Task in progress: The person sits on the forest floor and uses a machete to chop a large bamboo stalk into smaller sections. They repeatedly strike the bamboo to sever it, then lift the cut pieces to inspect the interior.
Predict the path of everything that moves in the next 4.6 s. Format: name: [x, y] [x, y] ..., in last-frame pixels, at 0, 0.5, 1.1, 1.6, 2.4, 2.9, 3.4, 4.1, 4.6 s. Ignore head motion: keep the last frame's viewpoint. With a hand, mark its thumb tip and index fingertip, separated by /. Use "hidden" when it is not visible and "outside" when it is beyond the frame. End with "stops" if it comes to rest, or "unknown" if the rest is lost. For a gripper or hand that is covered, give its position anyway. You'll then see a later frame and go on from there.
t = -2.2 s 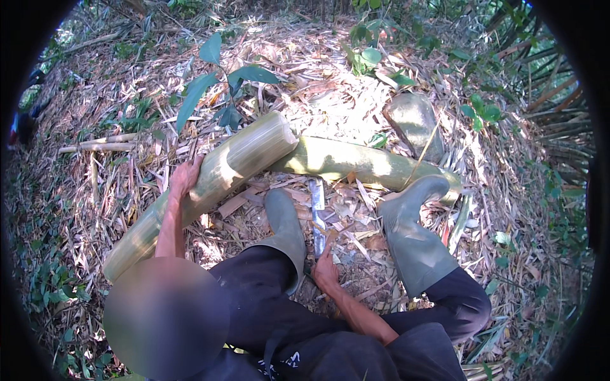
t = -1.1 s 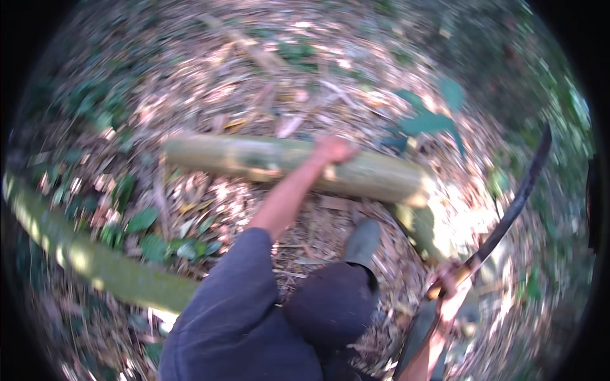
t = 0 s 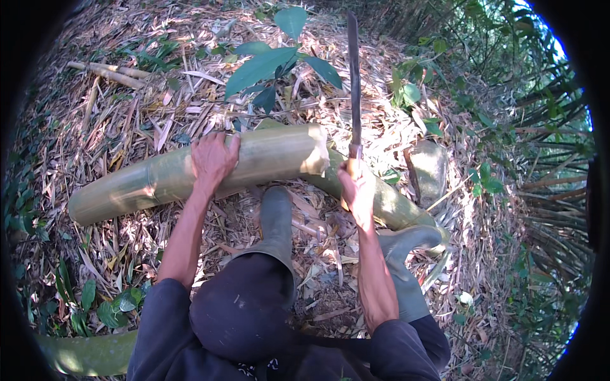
machete with wooden handle: [356, 110] [343, 145] [338, 155] [339, 153] [323, 120] [373, 176] [514, 155] [353, 165] [518, 239]
thick cut green bamboo section: [195, 170] [199, 170] [184, 170] [177, 165] [170, 186] [175, 178] [174, 181] [179, 184] [178, 194]
left hand: [237, 136]/[224, 140] [241, 132]/[225, 142] [235, 130]/[219, 142] [234, 125]/[219, 137] [220, 146]/[208, 155] [227, 143]/[215, 148] [227, 149]/[215, 147] [235, 157]/[222, 147] [230, 169]/[216, 155]
right hand: [341, 172]/[344, 164] [358, 210]/[363, 205] [360, 201]/[365, 196] [361, 199]/[364, 191] [341, 198]/[351, 201] [371, 229]/[373, 228] [363, 168]/[370, 170] [360, 205]/[364, 203] [381, 205]/[401, 207]

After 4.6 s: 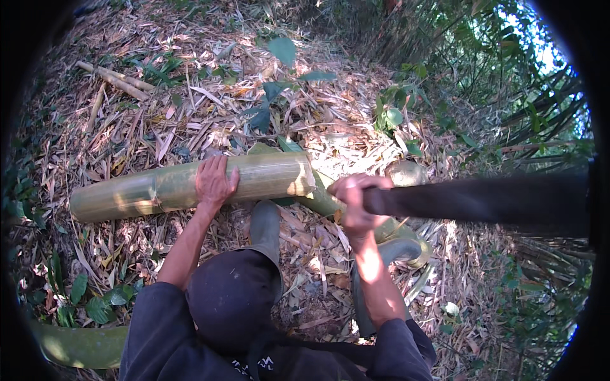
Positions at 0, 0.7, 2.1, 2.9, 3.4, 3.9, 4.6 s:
machete with wooden handle: [457, 200] [362, 117] [341, 156] [326, 126] [337, 158] [330, 170] [333, 184]
thick cut green bamboo section: [191, 184] [193, 181] [209, 183] [220, 164] [215, 184] [206, 174] [203, 185]
left hand: [235, 168]/[225, 156] [238, 164]/[227, 152] [251, 171]/[239, 160] [261, 141]/[244, 148] [258, 166]/[242, 156] [252, 151]/[237, 147] [249, 167]/[234, 162]
right hand: [346, 182]/[360, 182] [343, 185]/[351, 179] [326, 196]/[328, 191] [320, 170]/[324, 164] [342, 211]/[349, 206] [340, 206]/[344, 202] [344, 221]/[346, 217]

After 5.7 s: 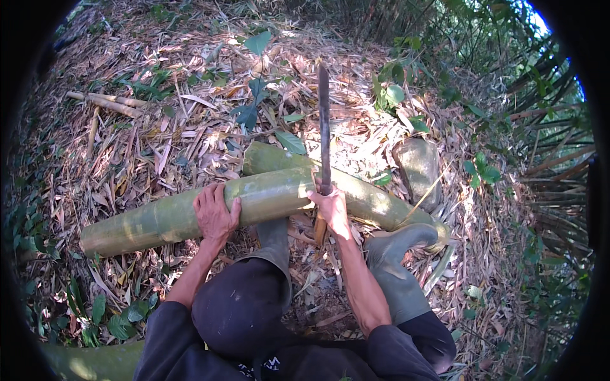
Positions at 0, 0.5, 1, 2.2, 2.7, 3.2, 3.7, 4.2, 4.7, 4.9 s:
machete with wooden handle: [325, 152] [332, 141] [355, 142] [354, 180] [350, 181] [362, 169] [545, 255] [498, 144] [348, 189] [372, 148]
thick cut green bamboo section: [197, 212] [206, 195] [214, 190] [212, 195] [206, 194] [206, 199] [202, 205] [202, 215] [206, 222] [227, 211]
left hand: [237, 200]/[221, 186] [238, 156]/[236, 173] [262, 159]/[246, 154] [265, 165]/[245, 172] [259, 157]/[241, 165] [260, 163]/[243, 169] [258, 175]/[240, 168] [256, 186]/[240, 180] [258, 193]/[244, 182] [277, 193]/[262, 177]
right hand: [310, 192]/[314, 190] [312, 172]/[313, 169] [331, 174]/[336, 167] [364, 215]/[370, 207] [357, 217]/[366, 212] [362, 201]/[368, 197] [484, 181]/[503, 181] [399, 194]/[407, 186] [353, 241]/[354, 239] [359, 188]/[361, 178]

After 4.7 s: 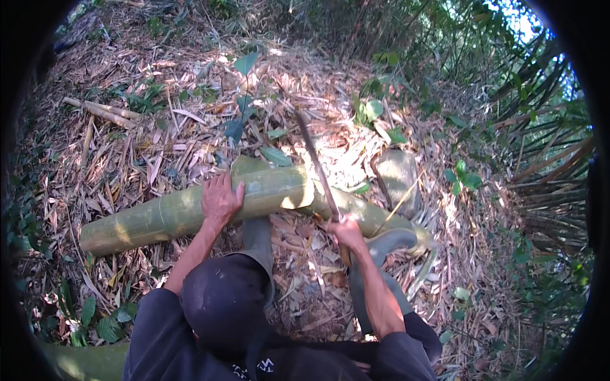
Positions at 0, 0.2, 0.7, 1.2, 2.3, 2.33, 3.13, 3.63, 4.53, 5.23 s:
machete with wooden handle: [322, 179] [343, 142] [318, 146] [301, 156] [332, 169] [332, 169] [345, 156] [328, 167] [460, 233] [331, 152]
thick cut green bamboo section: [195, 209] [214, 197] [182, 206] [155, 218] [218, 180] [221, 179] [222, 179] [214, 170] [207, 182] [219, 180]
left hand: [242, 182]/[229, 174] [258, 181]/[244, 168] [155, 227]/[162, 228] [132, 232]/[143, 214] [259, 160]/[248, 162] [259, 158]/[249, 162] [261, 159]/[251, 163] [256, 159]/[246, 163] [251, 160]/[243, 160] [258, 158]/[247, 162]
right hand: [328, 227]/[329, 225] [332, 177]/[334, 169] [299, 184]/[308, 181] [276, 195]/[285, 191] [333, 212]/[342, 205] [333, 214]/[342, 207] [342, 206]/[345, 205] [334, 215]/[338, 213] [371, 179]/[370, 184] [313, 183]/[316, 181]

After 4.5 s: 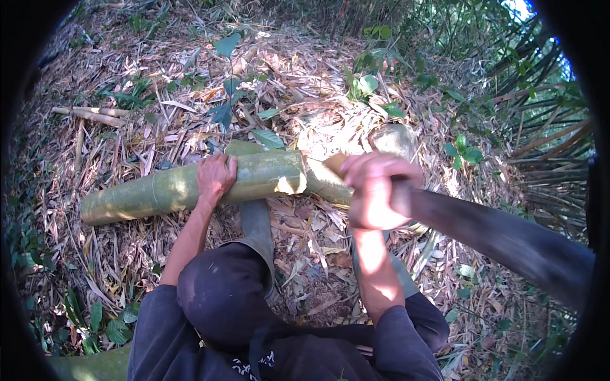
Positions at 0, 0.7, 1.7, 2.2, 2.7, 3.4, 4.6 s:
machete with wooden handle: [462, 224] [319, 142] [309, 146] [306, 186] [315, 192] [307, 145] [327, 85]
thick cut green bamboo section: [193, 185] [204, 182] [193, 189] [188, 205] [184, 193] [194, 188] [178, 183]
left hand: [235, 158]/[228, 158] [243, 155]/[233, 160] [232, 167]/[221, 161] [228, 180]/[218, 175] [224, 168]/[216, 167] [227, 163]/[217, 171] [214, 151]/[204, 158]
right hand: [359, 169]/[358, 175] [302, 176]/[305, 174] [318, 199]/[327, 193] [320, 225]/[326, 218] [321, 221]/[327, 214] [290, 181]/[297, 183] [306, 157]/[315, 157]

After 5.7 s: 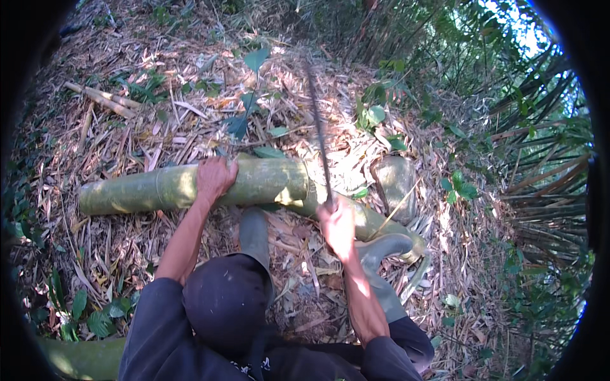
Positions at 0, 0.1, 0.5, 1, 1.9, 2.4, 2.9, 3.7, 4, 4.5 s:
machete with wooden handle: [322, 152] [428, 119] [323, 170] [335, 186] [454, 133] [324, 198] [346, 194] [348, 149] [334, 161] [353, 128]
thick cut green bamboo section: [193, 185] [199, 179] [198, 173] [208, 169] [198, 186] [202, 190] [229, 189] [235, 168] [226, 172] [210, 176]
left hand: [241, 161]/[229, 162] [242, 159]/[230, 160] [246, 160]/[235, 158] [250, 161]/[241, 154] [239, 174]/[230, 161] [243, 180]/[235, 166] [262, 182]/[254, 165] [257, 144]/[237, 155] [254, 150]/[238, 155] [242, 153]/[230, 158]
right hand: [328, 207]/[333, 207] [345, 171]/[353, 176] [334, 223]/[335, 220] [337, 228]/[338, 222] [361, 173]/[372, 178] [328, 242]/[331, 243] [341, 231]/[343, 232] [324, 170]/[325, 170] [326, 185]/[331, 183] [342, 193]/[349, 189]

